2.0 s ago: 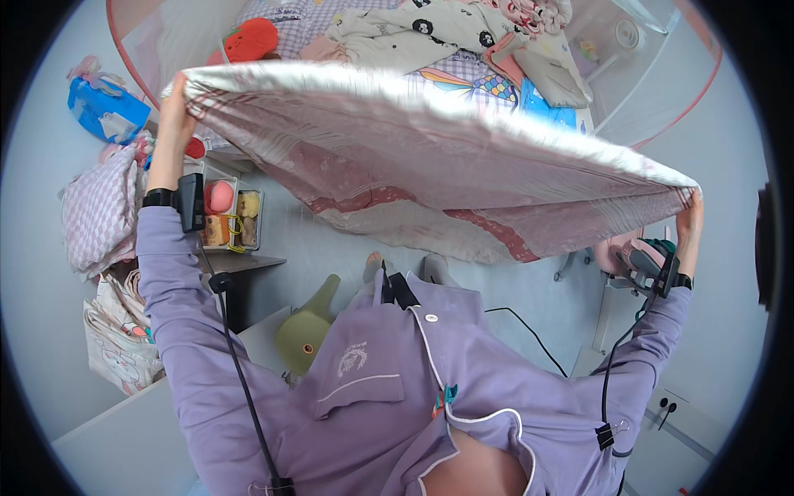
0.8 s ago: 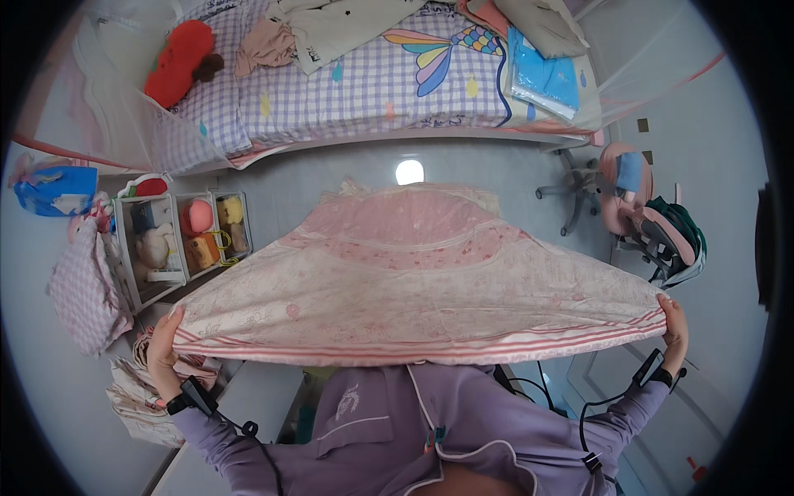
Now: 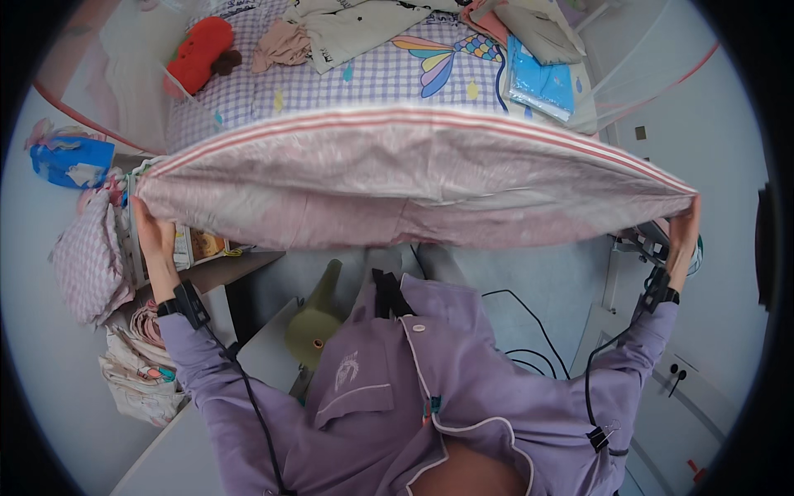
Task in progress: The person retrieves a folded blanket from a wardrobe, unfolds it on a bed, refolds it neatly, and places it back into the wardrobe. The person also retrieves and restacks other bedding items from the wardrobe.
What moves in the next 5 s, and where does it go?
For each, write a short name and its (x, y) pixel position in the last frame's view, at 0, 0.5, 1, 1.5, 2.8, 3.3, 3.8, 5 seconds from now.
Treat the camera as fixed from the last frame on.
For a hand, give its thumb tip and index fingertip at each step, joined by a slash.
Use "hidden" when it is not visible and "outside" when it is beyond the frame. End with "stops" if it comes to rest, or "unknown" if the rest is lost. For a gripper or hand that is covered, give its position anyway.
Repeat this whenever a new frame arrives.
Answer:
pink and white floral blanket: (416, 184) (409, 149) (420, 224) (414, 245) (426, 257) (428, 105) hidden (392, 58)
left hand: (149, 191)/(168, 176) (103, 174)/(120, 163) (170, 280)/(179, 276) (179, 284)/(188, 279) (211, 304)/(217, 307) unknown
right hand: (682, 192)/(670, 181) (713, 187)/(700, 175) (677, 274)/(666, 265) (671, 273)/(662, 267) (636, 285)/(633, 292) unknown

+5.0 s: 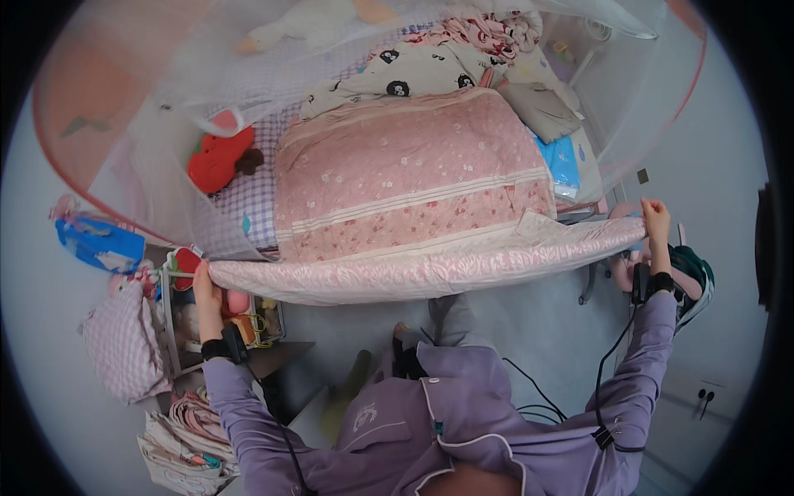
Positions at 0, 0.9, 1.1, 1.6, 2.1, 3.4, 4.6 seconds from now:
pink and white floral blanket: (416, 198) (404, 168) (401, 181) (400, 197) (390, 129) (400, 165) (373, 161)
left hand: (203, 258)/(209, 255) (281, 216)/(272, 226) (305, 258)/(310, 276) (288, 262)/(295, 260) (217, 155)/(213, 147) (254, 183)/(241, 177) (333, 201)/(326, 188)
right hand: (644, 197)/(645, 204) (512, 189)/(521, 176) (522, 235)/(532, 237) (561, 213)/(555, 217) (584, 60)/(578, 60) (553, 117)/(551, 118) (365, 198)/(368, 180)

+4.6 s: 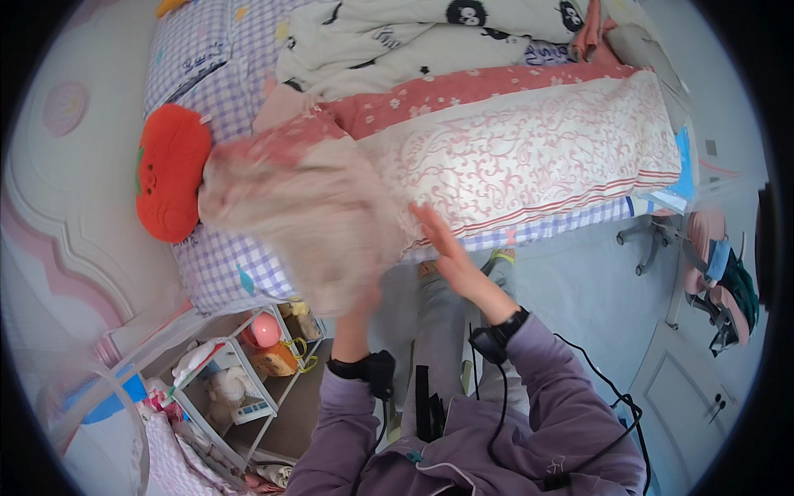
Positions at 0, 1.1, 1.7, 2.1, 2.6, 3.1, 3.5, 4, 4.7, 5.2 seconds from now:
pink and white floral blanket: (428, 161) (517, 156) (542, 158) (544, 165) (515, 172) (514, 184) (519, 299) (436, 452) outside outside
left hand: (370, 254)/(349, 226) (405, 208)/(392, 198) (545, 226)/(524, 190) (521, 211)/(512, 169) (441, 183)/(407, 181) (434, 152)/(437, 159) (468, 245)/(465, 240) (475, 422)/(478, 410) outside (548, 492)/(549, 485)
right hand: (432, 258)/(427, 209) (516, 205)/(527, 178) (595, 215)/(560, 195) (591, 180)/(591, 168) (573, 175)/(587, 166) (574, 213)/(563, 200) (538, 360)/(534, 340) (398, 478)/(403, 464) outside outside

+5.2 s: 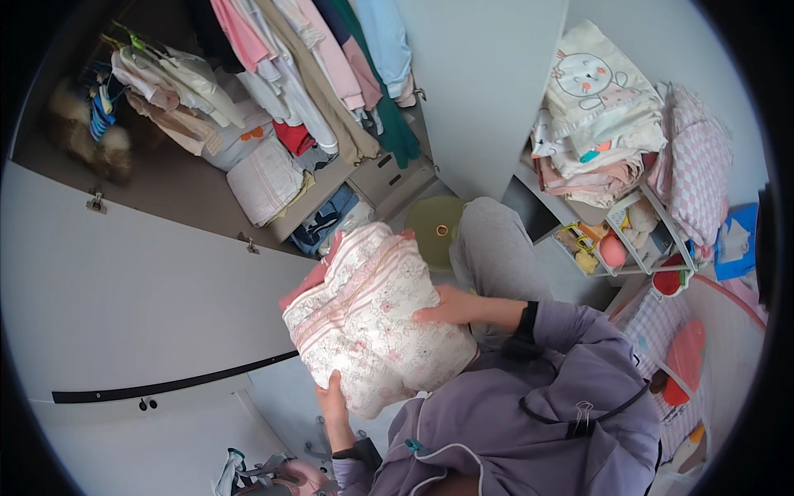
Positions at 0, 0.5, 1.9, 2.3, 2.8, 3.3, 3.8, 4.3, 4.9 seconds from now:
pink and white floral blanket: (376, 320) (349, 158) hidden hidden hidden hidden hidden hidden hidden
left hand: (335, 371)/(328, 361) (336, 240)/(324, 228) unknown
right hand: (416, 317)/(409, 302) (438, 171)/(425, 139) unknown

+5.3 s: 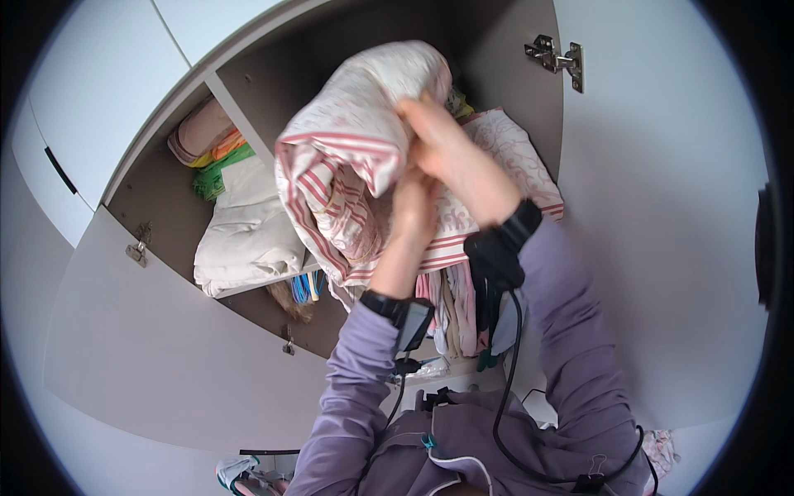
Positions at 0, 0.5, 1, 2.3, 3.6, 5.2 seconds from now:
pink and white floral blanket: (397, 167) (394, 162) (412, 190) (483, 168) (489, 172) (434, 184)
left hand: (423, 163)/(425, 149) (397, 139)/(393, 125) (351, 239)/(352, 227) (516, 172)/(532, 152) (498, 154)/(479, 119) (423, 169)/(395, 147)
right hand: (388, 110)/(399, 88) (402, 78)/(418, 54) (389, 181)/(382, 176) (509, 208)/(499, 187) (538, 201)/(529, 192) (455, 157)/(479, 129)

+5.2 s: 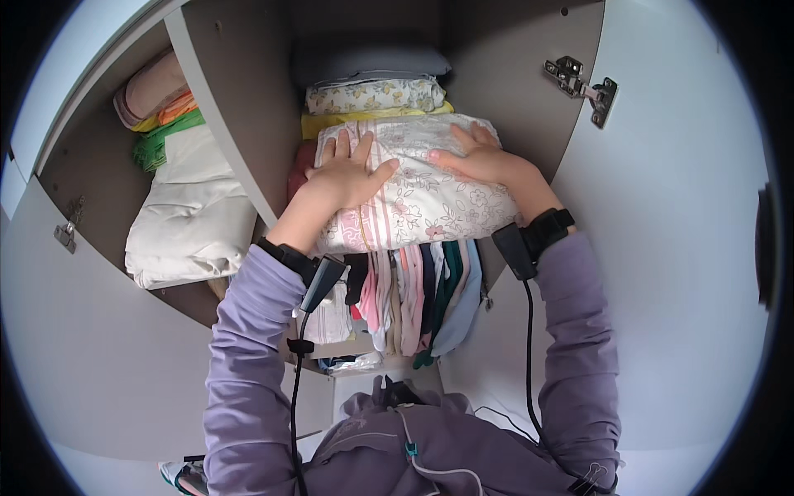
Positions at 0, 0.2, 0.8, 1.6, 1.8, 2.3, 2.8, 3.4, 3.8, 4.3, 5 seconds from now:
pink and white floral blanket: (403, 184) (405, 183) (402, 187) (386, 133) (395, 130) (501, 116) (462, 113) (479, 87) (487, 89) (490, 96) (499, 96)
left hand: (396, 166)/(365, 136) (393, 182)/(355, 144) (342, 263)/(368, 254) (340, 164)/(329, 139) (359, 163)/(337, 131) (477, 86)/(437, 31) (432, 91)/(401, 44) (456, 35)/(463, 26) (463, 57)/(465, 47) (431, 70)/(436, 54) (412, 74)/(412, 61)
right hand: (433, 157)/(459, 130) (448, 163)/(484, 139) (472, 172)/(498, 158) (468, 221)/(498, 178) (466, 200)/(525, 141) (504, 221)/(526, 152) (476, 202)/(515, 125) (498, 92)/(525, 67) (451, 102)/(431, 64) (467, 125)/(468, 86) (465, 116)/(467, 86)

